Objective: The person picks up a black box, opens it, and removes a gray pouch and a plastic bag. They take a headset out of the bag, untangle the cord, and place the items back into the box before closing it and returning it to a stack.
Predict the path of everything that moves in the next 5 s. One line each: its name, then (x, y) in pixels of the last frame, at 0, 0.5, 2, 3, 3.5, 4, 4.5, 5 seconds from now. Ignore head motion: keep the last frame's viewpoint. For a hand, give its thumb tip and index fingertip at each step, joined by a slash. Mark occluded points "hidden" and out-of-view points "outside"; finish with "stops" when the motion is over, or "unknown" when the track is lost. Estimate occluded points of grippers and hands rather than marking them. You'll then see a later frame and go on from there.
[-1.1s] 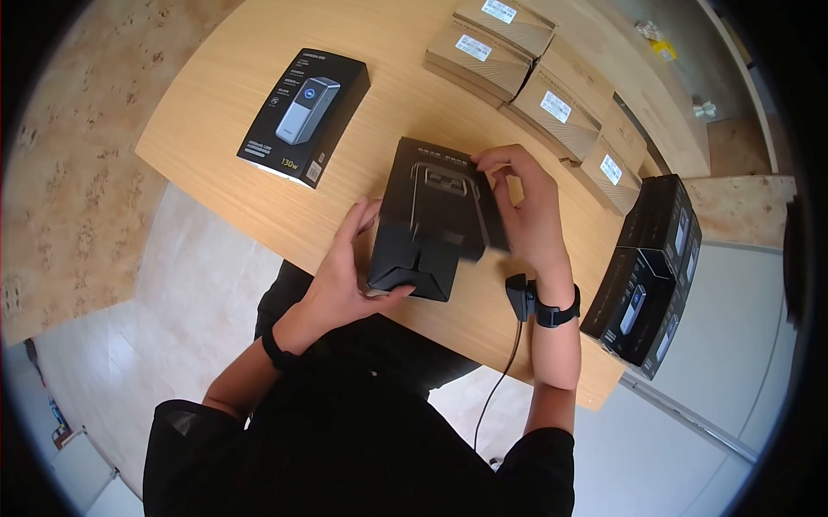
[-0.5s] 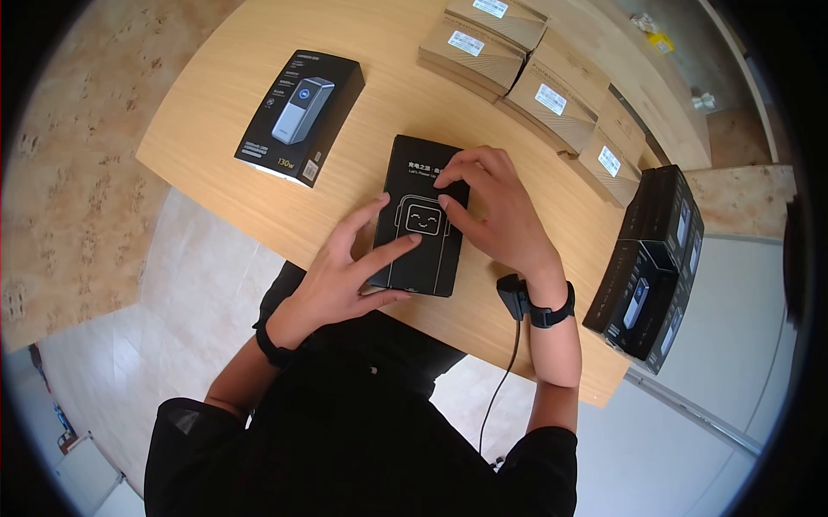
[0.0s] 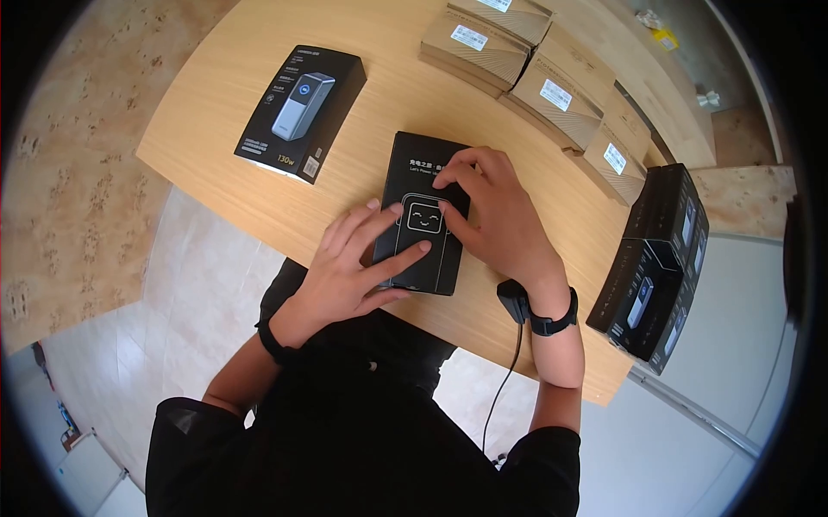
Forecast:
black box with robot face drawing: (424, 215) (425, 211) (396, 222) (396, 228) hidden hidden hidden hidden
black printed packaging sleeve: (301, 114) (301, 114) (301, 114) (334, 153) (317, 150) (309, 150) (317, 154) (318, 154)
left hand: (402, 288)/(422, 252) (404, 286)/(423, 277) (241, 123)/(214, 91) (302, 133)/(283, 129) (308, 140)/(284, 131) (305, 138)/(284, 125) (297, 136)/(281, 117) (290, 132)/(282, 117)
right hand: (450, 206)/(447, 186) (447, 206)/(445, 184) (414, 258)/(392, 212) (409, 264)/(407, 232) (354, 216)/(363, 194) (319, 201)/(343, 181) (371, 234)/(373, 189) (378, 226)/(378, 188)

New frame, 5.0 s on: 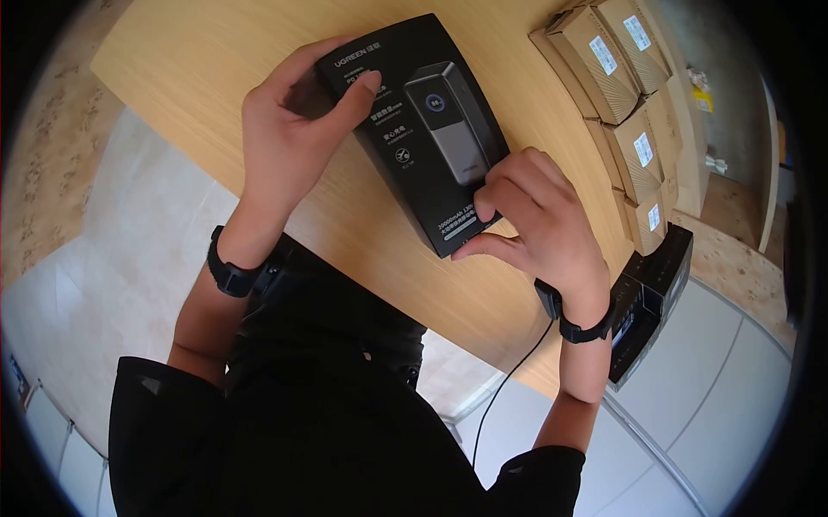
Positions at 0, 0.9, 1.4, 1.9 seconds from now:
black printed packaging sleeve: (419, 133) (458, 151) (524, 226) (616, 322)
left hand: (374, 78)/(358, 46) (351, 81)/(354, 42) (426, 179)/(433, 126) (409, 178)/(435, 161)
right hand: (467, 252)/(490, 213) (449, 283)/(465, 226) (463, 297)/(513, 229) (573, 365)/(616, 340)

